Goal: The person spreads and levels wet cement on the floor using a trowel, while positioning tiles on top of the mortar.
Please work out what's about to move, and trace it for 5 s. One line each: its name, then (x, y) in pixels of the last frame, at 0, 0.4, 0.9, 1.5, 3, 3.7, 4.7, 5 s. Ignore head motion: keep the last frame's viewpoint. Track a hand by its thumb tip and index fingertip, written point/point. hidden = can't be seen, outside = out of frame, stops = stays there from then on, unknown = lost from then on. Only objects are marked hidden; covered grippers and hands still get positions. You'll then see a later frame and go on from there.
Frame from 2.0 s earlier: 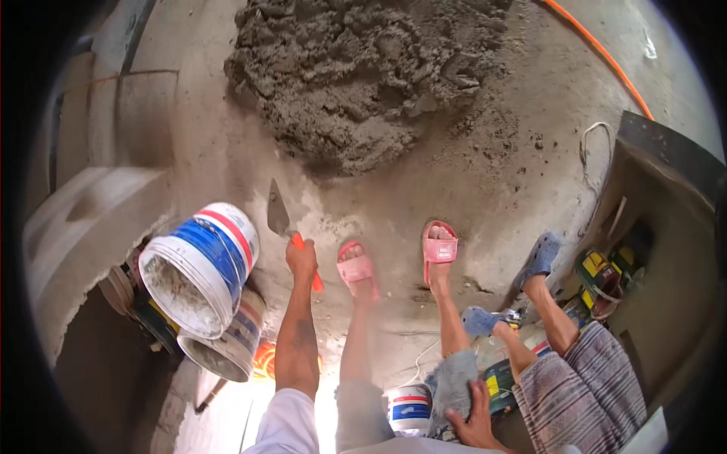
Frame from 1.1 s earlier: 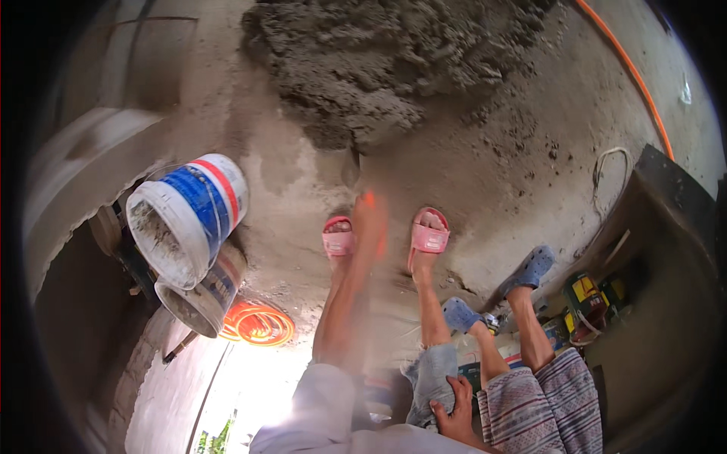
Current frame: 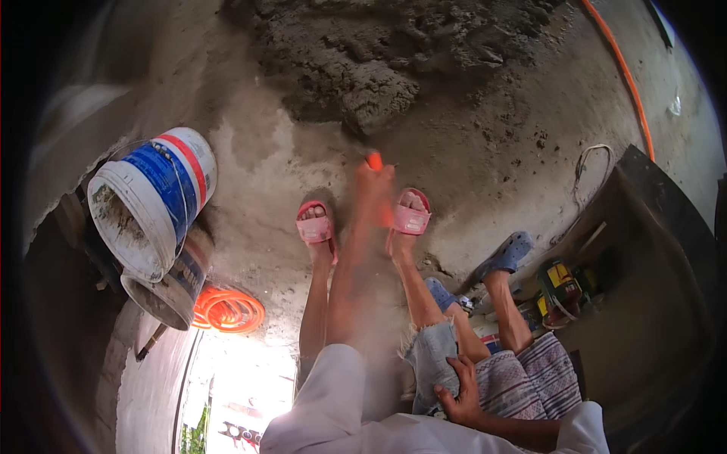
trowel with orange handle: (369, 142) (431, 152) (416, 129) (418, 108) (489, 29) (460, 75) outside outside
left hand: (386, 169)/(382, 171) (465, 167)/(449, 161) (435, 165)/(419, 146) (410, 138)/(395, 123) (470, 58)/(463, 42) (442, 111)/(438, 86) outside outside
right hand: (439, 389)/(452, 360) (439, 389)/(454, 362) (418, 387)/(434, 361) (408, 388)/(425, 362) (415, 387)/(433, 362) (413, 376)/(432, 350) (385, 364)/(407, 335) (383, 361)/(406, 333)

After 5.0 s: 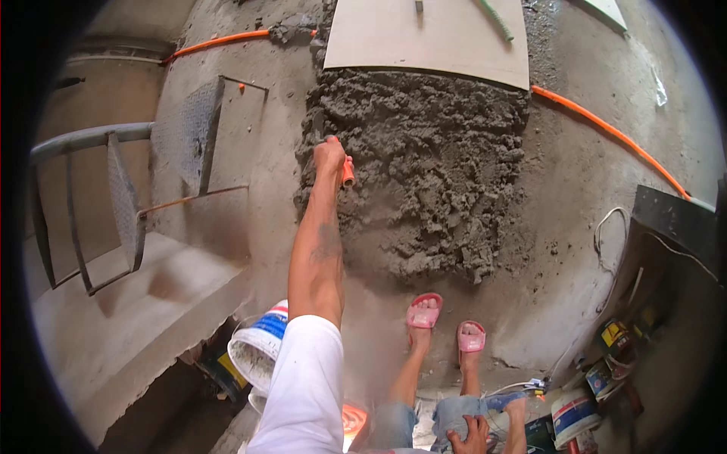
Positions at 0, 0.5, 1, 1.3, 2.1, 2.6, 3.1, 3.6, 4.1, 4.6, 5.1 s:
trowel with orange handle: (325, 134) (379, 129) (355, 158) (368, 170) (449, 191) (438, 214) (377, 214) (446, 269) (375, 245) (369, 312) (406, 317)
left hand: (337, 140)/(343, 144) (382, 140)/(388, 148) (365, 177)/(362, 182) (376, 181)/(380, 194) (429, 214)/(435, 194) (417, 241)/(428, 223) (375, 233)/(377, 235) (449, 282)/(446, 286) (393, 257)/(399, 267) (385, 325)/(383, 326) (424, 317)/(425, 317)
right hand: (450, 434)/(467, 416) (443, 434)/(460, 416) (441, 433)/(459, 416) (441, 432)/(457, 416) (442, 433)/(459, 416) (438, 435)/(456, 421) (440, 436)/(456, 420) (440, 436)/(456, 421) (438, 433)/(454, 417) (453, 434)/(468, 419) (486, 445)/(496, 427)

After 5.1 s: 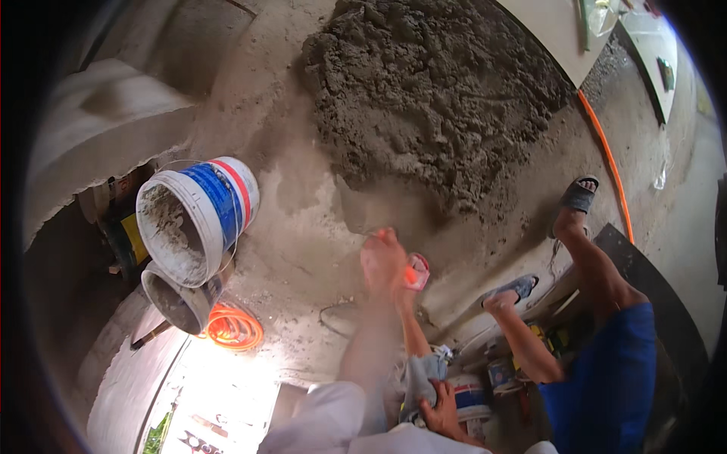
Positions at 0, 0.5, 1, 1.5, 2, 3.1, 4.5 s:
trowel with orange handle: (366, 224) (368, 232) (417, 204) (393, 190) (373, 191) (318, 229) (396, 124)
left hand: (387, 230)/(386, 232) (390, 239)/(384, 241) (427, 206)/(423, 210) (403, 192)/(404, 202) (370, 207)/(373, 214) (337, 243)/(333, 242) (421, 150)/(409, 145)
right hand: (422, 398)/(435, 380) (433, 394)/(444, 376) (453, 393)/(464, 374) (454, 391)/(464, 370) (451, 392)/(459, 373) (453, 395)/(461, 372) (432, 393)/(445, 375)

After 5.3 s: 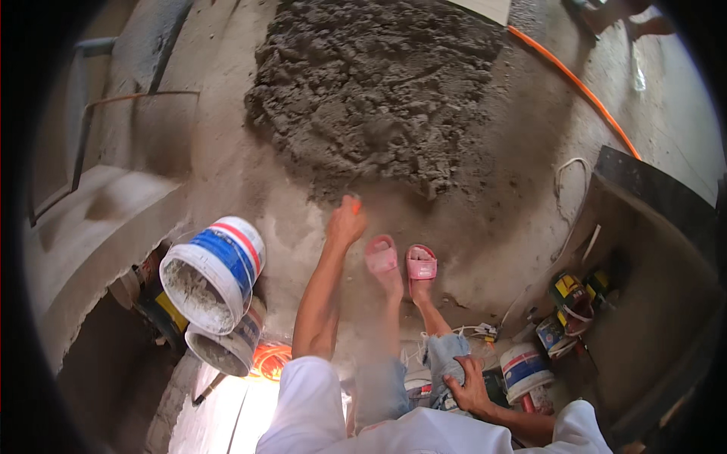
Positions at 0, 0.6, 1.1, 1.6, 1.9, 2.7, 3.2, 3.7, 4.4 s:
trowel with orange handle: (351, 191) (381, 190) (391, 185) (296, 158) (398, 152) (396, 86) (391, 40) (257, 64) (294, 125)
left hand: (355, 206)/(347, 198) (389, 207)/(378, 196) (407, 204)/(397, 196) (336, 177)/(329, 177) (392, 176)/(385, 167) (394, 106)/(386, 105) (390, 61)/(382, 62) (238, 81)/(236, 77) (263, 140)/(274, 118)
right hand: (446, 378)/(457, 357) (444, 380)/(454, 360) (451, 372)/(461, 352) (412, 370)/(428, 352) (366, 371)/(386, 350) (368, 361)/(386, 339) (356, 316)/(377, 294) (321, 318)/(345, 306) (321, 337)/(340, 326)

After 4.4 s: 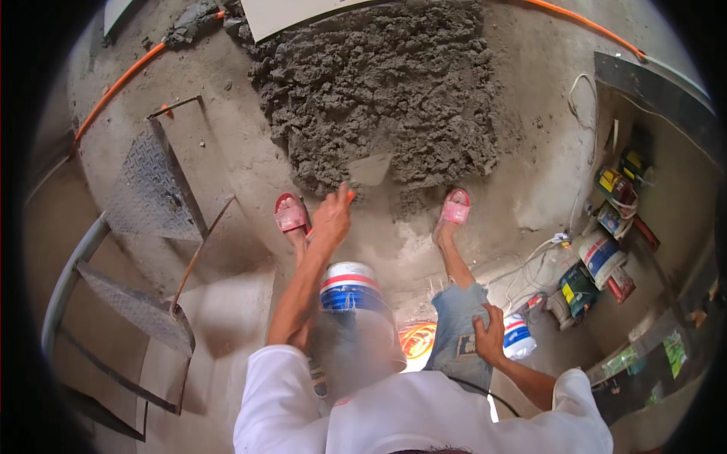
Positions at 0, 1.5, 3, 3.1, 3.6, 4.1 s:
trowel with orange handle: (360, 179) (173, 8) outside outside outside outside
left hand: (342, 206)/(339, 183) (178, 15)/(169, 25) outside outside/(197, 6) outside outside/(190, 3)
right hand: (476, 321)/(483, 307) outside outside stops

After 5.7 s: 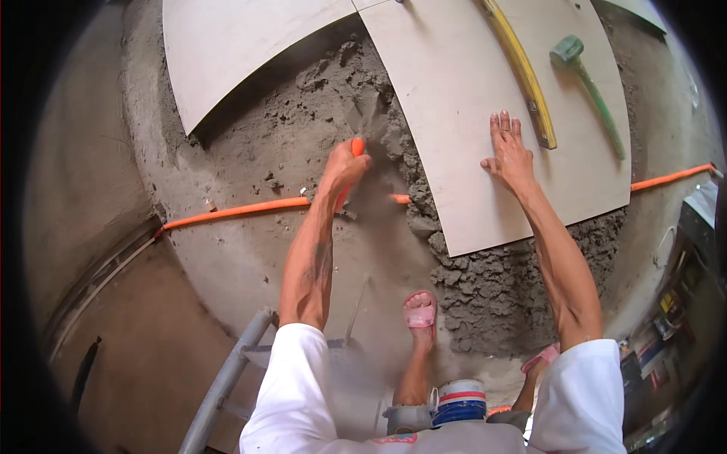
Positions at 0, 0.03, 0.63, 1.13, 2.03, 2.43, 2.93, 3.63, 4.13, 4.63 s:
trowel with orange handle: (363, 127) (364, 128) (346, 170) (481, 387) (496, 390) (529, 345) (456, 360) (480, 367) (487, 370) (535, 350)
left hand: (363, 159)/(359, 157) (365, 160)/(361, 158) (373, 199)/(364, 200) (483, 398)/(474, 402) (506, 390)/(506, 388) (553, 339)/(539, 343) (472, 364)/(462, 363) (492, 374)/(483, 372) (501, 377)/(491, 375) (540, 359)/(531, 357)
right hand: (487, 160)/(495, 114) (487, 161)/(495, 114) (473, 150)/(479, 116) (565, 398)/(574, 383) (584, 406)/(595, 392) (594, 402)/(599, 393) (583, 412)/(587, 406) stops

